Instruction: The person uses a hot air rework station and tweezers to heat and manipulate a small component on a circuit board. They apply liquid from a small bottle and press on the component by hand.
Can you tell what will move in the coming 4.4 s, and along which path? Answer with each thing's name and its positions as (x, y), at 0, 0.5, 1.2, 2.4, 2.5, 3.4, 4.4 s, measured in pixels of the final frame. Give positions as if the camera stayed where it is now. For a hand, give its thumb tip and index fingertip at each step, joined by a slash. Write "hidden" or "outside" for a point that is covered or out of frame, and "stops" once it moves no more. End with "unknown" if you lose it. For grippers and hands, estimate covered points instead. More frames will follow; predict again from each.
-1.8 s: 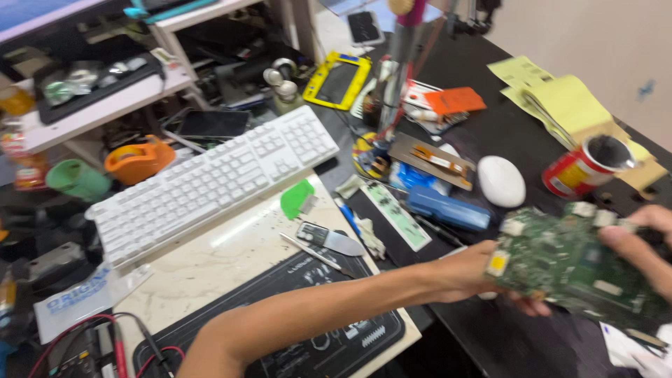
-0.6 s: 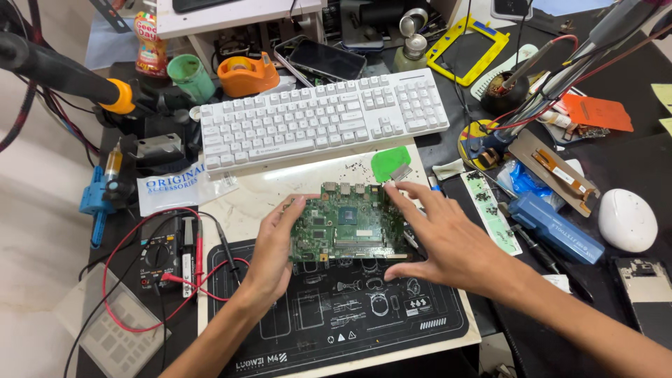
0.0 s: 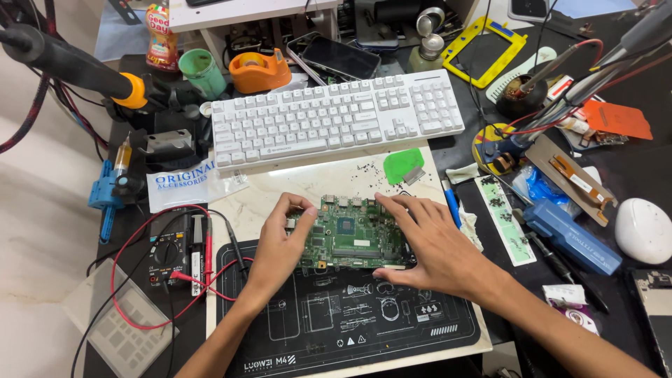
green circuit board: (346, 233) (348, 240) stops
thin white-handled brush: hidden hidden (396, 227) (399, 207) (398, 207) (407, 223) (441, 201)
left hand: (315, 210)/(312, 208) (332, 224)/(306, 210) (365, 278)/(340, 204) (364, 273)/(350, 210) (364, 274)/(350, 213) (363, 279)/(351, 214) (381, 270)/(375, 225)
right hand: (376, 277)/(381, 195) (373, 279)/(375, 199) (398, 246)/(399, 218) (416, 233)/(416, 217) (417, 236)/(418, 223) (430, 213)/(444, 210) (469, 216)/(480, 216)

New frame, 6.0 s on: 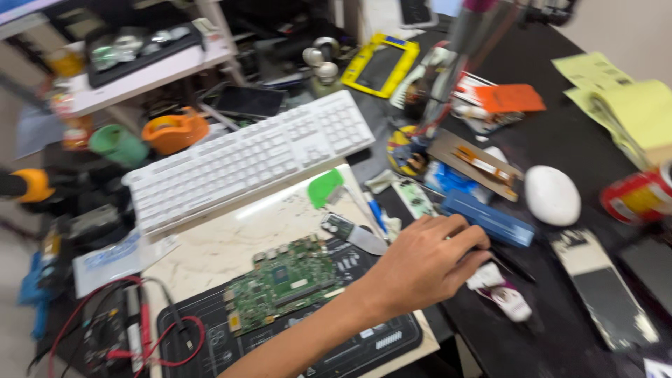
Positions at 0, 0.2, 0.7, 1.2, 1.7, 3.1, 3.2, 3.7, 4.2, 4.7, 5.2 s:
black and orange hot air gun: (13, 185) (13, 185) (13, 185) (13, 185) (13, 185) (13, 185) (13, 185) outside outside outside (61, 167)
metal tweezers: hidden (500, 167) (314, 263) (327, 323) (373, 232) (359, 233) (337, 250) (290, 268) (283, 258) (341, 210) (361, 200)
thin white-handled brush: (363, 202) (363, 202) (363, 202) (363, 202) (348, 217) (346, 208) stops
left hand: (488, 260)/(482, 246) (432, 249)/(415, 196) (314, 273)/(332, 273) (220, 297)/(238, 320) (221, 277)/(225, 281) (185, 226)/(191, 208) (127, 213)/(110, 201) outside outside outside (179, 167)/(128, 137)
right hand: (592, 151)/(593, 147) (522, 172)/(516, 170) (339, 265)/(317, 248) (310, 328)/(294, 308) (346, 232)/(354, 220) (338, 228)/(353, 229) (320, 250)/(329, 248) (270, 275)/(281, 273) (265, 261)/(271, 260) (324, 206)/(325, 188) (347, 196)/(351, 183)

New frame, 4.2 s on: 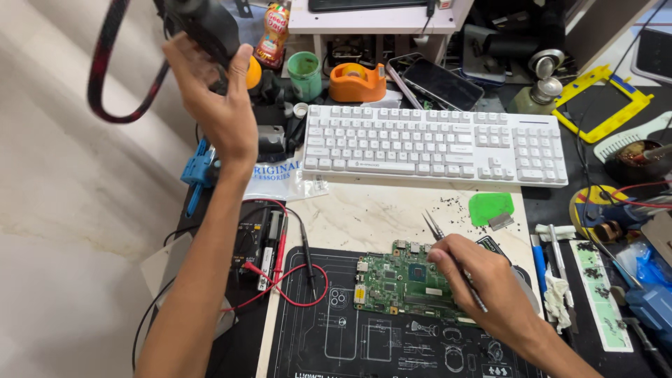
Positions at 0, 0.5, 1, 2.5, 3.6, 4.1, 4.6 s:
black and orange hot air gun: (215, 34) (242, 50) (497, 113) (538, 149) (519, 150) (521, 148) (525, 148)
metal tweezers: (456, 262) (539, 248) (567, 248) (586, 214) (591, 211) (586, 212) (585, 212)
left hand: (246, 45)/(208, 37) (273, 67)/(207, 53) (463, 140)/(422, 88) (522, 162)/(511, 141) (502, 153)/(491, 138) (508, 156)/(497, 141) (512, 158)/(502, 144)
right hand: (437, 257)/(438, 257) (522, 233)/(528, 215) (552, 237)/(560, 224) (572, 219)/(575, 205) stops

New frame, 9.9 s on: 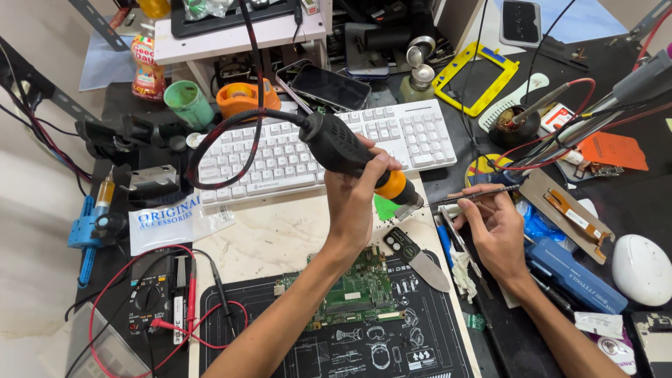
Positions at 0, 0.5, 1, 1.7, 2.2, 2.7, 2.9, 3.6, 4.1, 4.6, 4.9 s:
black and orange hot air gun: (350, 152) (354, 153) (355, 152) (349, 149) (357, 151) (356, 156) (359, 150) (357, 150) (338, 162) (247, 161) (256, 167)
metal tweezers: (475, 195) (479, 195) (478, 194) (483, 195) (485, 194) (483, 193) (485, 198) (478, 199) (484, 198) (457, 210) (448, 225)
left hand: (385, 157)/(373, 144) (389, 158)/(380, 147) (389, 158)/(381, 148) (383, 155)/(374, 143) (389, 154)/(381, 145) (389, 160)/(382, 150) (394, 157)/(386, 148) (394, 162)/(385, 150) (373, 167)/(362, 152) (294, 168)/(283, 150) (300, 178)/(294, 162)
right hand: (463, 203)/(466, 193) (465, 203)/(469, 192) (465, 201)/(469, 192) (468, 202)/(474, 192) (470, 200)/(475, 192) (468, 201)/(471, 193) (471, 206)/(476, 196) (471, 205)/(473, 196) (470, 205)/(474, 195) (469, 209)/(457, 208) (459, 221)/(443, 227)

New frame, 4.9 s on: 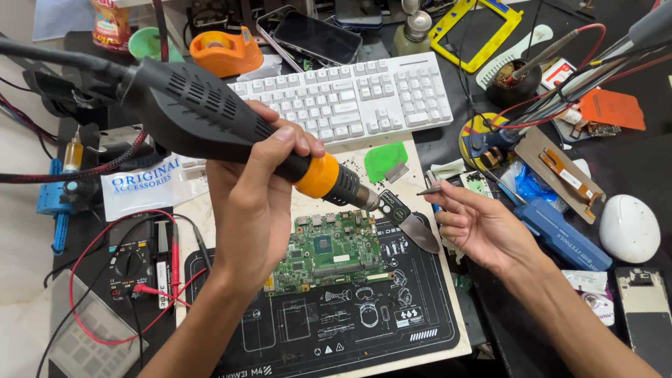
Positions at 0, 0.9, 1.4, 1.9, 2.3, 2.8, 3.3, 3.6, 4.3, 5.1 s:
black and orange hot air gun: (233, 126) (288, 159) (293, 163) (290, 159) (292, 161) (290, 151) (289, 152) (292, 155) (288, 156) (252, 151)
metal tweezers: (441, 189) (430, 211) (427, 211) (427, 213) (426, 214) (430, 212) (432, 216) (428, 216) (426, 215) (419, 221)
left hand: (284, 138)/(276, 120) (329, 173)/(323, 157) (333, 178)/(328, 162) (333, 177)/(327, 161) (335, 175)/(330, 160) (330, 164)/(324, 150) (329, 164)/(323, 150) (331, 168)/(323, 151) (330, 169)/(322, 153) (300, 164)/(292, 146)
right hand: (452, 186)/(436, 191) (426, 219)/(427, 207) (422, 221)/(422, 211) (421, 223)/(422, 212) (421, 223)/(422, 212) (426, 222)/(430, 209) (426, 227)/(428, 215) (422, 227)/(422, 214) (421, 226)/(421, 213) (412, 233)/(411, 222)

